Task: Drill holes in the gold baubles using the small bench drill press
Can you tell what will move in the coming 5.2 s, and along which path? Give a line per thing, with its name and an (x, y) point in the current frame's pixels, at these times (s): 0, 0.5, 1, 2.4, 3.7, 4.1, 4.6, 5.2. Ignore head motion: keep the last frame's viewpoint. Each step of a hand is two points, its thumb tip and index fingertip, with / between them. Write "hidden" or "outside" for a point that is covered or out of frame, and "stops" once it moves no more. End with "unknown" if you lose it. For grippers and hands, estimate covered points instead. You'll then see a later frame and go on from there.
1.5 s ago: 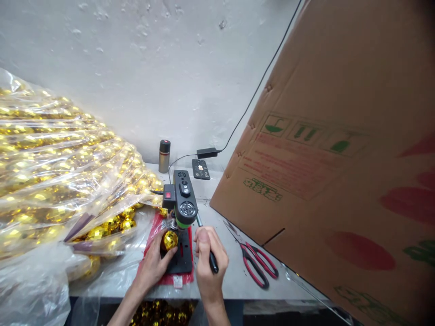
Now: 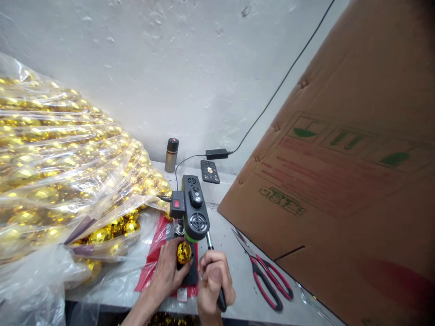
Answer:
drill press lever with black grip: (220, 297) (220, 298) (220, 297) (226, 287) (223, 285) (222, 286) (224, 288) (220, 294)
gold bauble: (184, 253) (184, 253) (184, 253) (183, 279) hidden hidden hidden hidden
gold bauble: hidden hidden hidden hidden (155, 244) (175, 259) (182, 259) (183, 253)
left hand: (187, 258)/(184, 242) (188, 258)/(185, 243) (188, 258)/(185, 242) (173, 272)/(172, 254) (159, 226)/(159, 219) (179, 254)/(176, 235) (184, 258)/(182, 239) (187, 257)/(184, 240)
right hand: (212, 267)/(200, 281) (215, 266)/(202, 280) (213, 267)/(202, 280) (215, 249)/(204, 266) (213, 252)/(202, 267) (213, 253)/(202, 270) (213, 255)/(202, 270) (214, 263)/(201, 279)

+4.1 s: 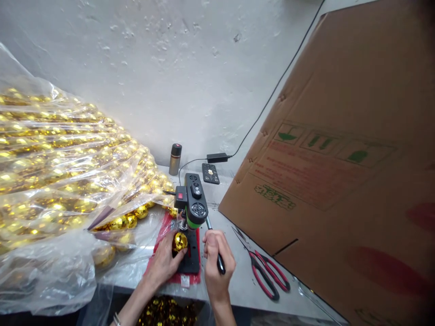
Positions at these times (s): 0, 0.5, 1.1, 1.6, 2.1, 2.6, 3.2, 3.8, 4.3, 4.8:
drill press lever with black grip: (220, 262) (220, 263) (218, 269) (219, 274) (219, 274) (218, 269) (223, 269) (220, 262) (226, 253) (225, 254)
gold bauble: (180, 242) (186, 244) (187, 240) (187, 240) (186, 241) (185, 240) (185, 242) (173, 290) hidden hidden
gold bauble: (141, 212) (141, 212) (141, 212) (141, 212) (141, 212) (141, 212) (141, 212) (144, 209) (164, 221) (174, 236)
left hand: (183, 247)/(180, 231) (187, 251)/(186, 235) (190, 252)/(187, 236) (188, 254)/(187, 238) (189, 254)/(188, 237) (190, 255)/(189, 238) (191, 255)/(189, 237) (147, 211)/(152, 204) (165, 217)/(165, 213) (176, 234)/(172, 226)
right hand: (212, 236)/(203, 250) (212, 237)/(202, 250) (213, 245)/(202, 259) (211, 251)/(201, 261) (212, 251)/(205, 264) (214, 251)/(204, 265) (216, 243)/(207, 257) (212, 237)/(203, 250) (216, 224)/(207, 244) (215, 226)/(207, 245)

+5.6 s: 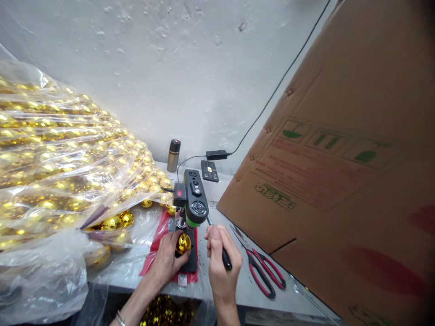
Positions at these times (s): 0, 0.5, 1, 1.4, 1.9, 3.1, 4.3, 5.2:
drill press lever with black grip: (225, 258) (217, 270) (218, 275) (217, 275) (217, 274) (205, 273) (219, 266) (218, 266)
gold bauble: (171, 209) (171, 209) (171, 209) (171, 209) (171, 209) (171, 209) (171, 210) (159, 223)
left hand: (184, 250)/(184, 234) (185, 250)/(183, 234) (185, 251)/(184, 235) (185, 251)/(184, 234) (185, 251)/(184, 235) (187, 251)/(184, 234) (173, 211)/(176, 205) (165, 218)/(164, 215)
right hand: (214, 229)/(205, 246) (211, 245)/(201, 258) (210, 251)/(200, 260) (210, 251)/(200, 260) (211, 250)/(201, 263) (203, 257)/(194, 262) (210, 240)/(202, 254) (210, 239)/(202, 252)

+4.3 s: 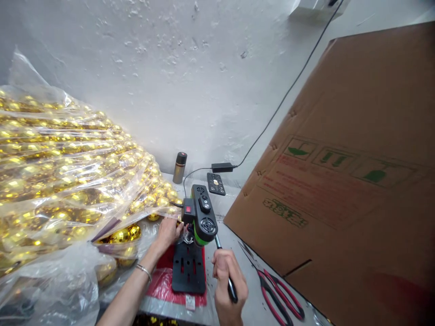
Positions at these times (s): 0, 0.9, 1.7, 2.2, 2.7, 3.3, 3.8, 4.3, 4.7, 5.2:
drill press lever with black grip: (231, 288) (231, 288) (234, 287) (233, 290) (229, 296) (230, 298) (229, 298) (229, 298) (221, 292) (242, 275)
gold bauble: (177, 224) (167, 237) (187, 259) (190, 259) (190, 261) (191, 261) (192, 261) (192, 261) (193, 261) (190, 263)
left hand: (179, 224)/(182, 218) (173, 232)/(170, 229) (190, 269)/(188, 249) (192, 270)/(192, 250) (193, 270)/(192, 251) (193, 271)/(193, 252) (193, 272)/(192, 251) (193, 272)/(192, 252) (195, 273)/(193, 251) (193, 281)/(190, 254)
right hand: (221, 259)/(213, 274) (221, 258)/(212, 271) (223, 256)/(214, 270) (221, 260)/(213, 275) (221, 269)/(212, 283) (221, 270)/(211, 283) (221, 272)/(211, 284) (223, 271)/(212, 283) (218, 276)/(208, 288) (224, 248)/(216, 261)

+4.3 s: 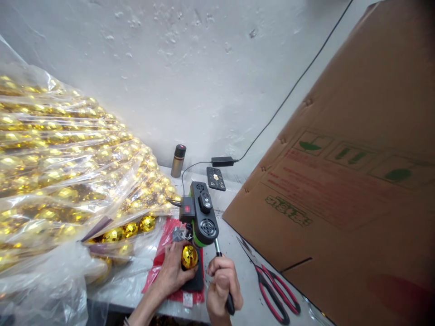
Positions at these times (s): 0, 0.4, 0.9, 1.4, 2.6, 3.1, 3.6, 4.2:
drill press lever with black grip: (229, 301) (220, 293) (245, 280) (231, 292) (239, 289) (245, 278) (243, 284) (236, 293)
gold bauble: (148, 223) (148, 223) (148, 223) (146, 220) (185, 258) (187, 259) stops
left hand: (191, 267)/(190, 247) (192, 269)/(191, 246) (191, 276)/(188, 250) (150, 221)/(151, 213) (187, 265)/(188, 244) unknown
right hand: (223, 273)/(211, 284) (218, 277)/(206, 287) (225, 251)/(216, 264) (223, 260)/(212, 277) (226, 254)/(215, 269) (230, 242)/(221, 264) (229, 248)/(218, 268) (225, 260)/(215, 274)

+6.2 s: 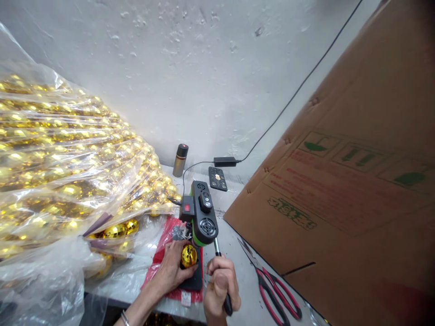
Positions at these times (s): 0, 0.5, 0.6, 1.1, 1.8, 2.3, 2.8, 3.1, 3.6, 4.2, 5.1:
drill press lever with black grip: (227, 302) (212, 295) (209, 292) (234, 294) (231, 293) (240, 283) (236, 286) (236, 289) (227, 298) stops
gold bauble: (189, 256) (189, 256) (189, 256) (173, 294) hidden hidden hidden hidden hidden hidden hidden
gold bauble: (131, 227) (131, 227) (131, 227) (131, 227) (159, 215) (177, 251) (186, 258) stops
left hand: (191, 266)/(190, 246) (191, 265)/(190, 246) (192, 264)/(190, 246) (171, 254)/(170, 239) (166, 215)/(162, 207) (182, 250)/(178, 235) (185, 263)/(189, 242) (190, 262)/(189, 242) (191, 263)/(190, 246) stops
right hand: (221, 272)/(210, 285) (211, 278)/(199, 280) (211, 278)/(200, 281) (224, 257)/(213, 274) (222, 259)/(210, 272) (229, 246)/(216, 265) (226, 251)/(213, 266) (225, 254)/(213, 269) (220, 267)/(207, 278) (221, 269)/(207, 280) (221, 271)/(208, 282)

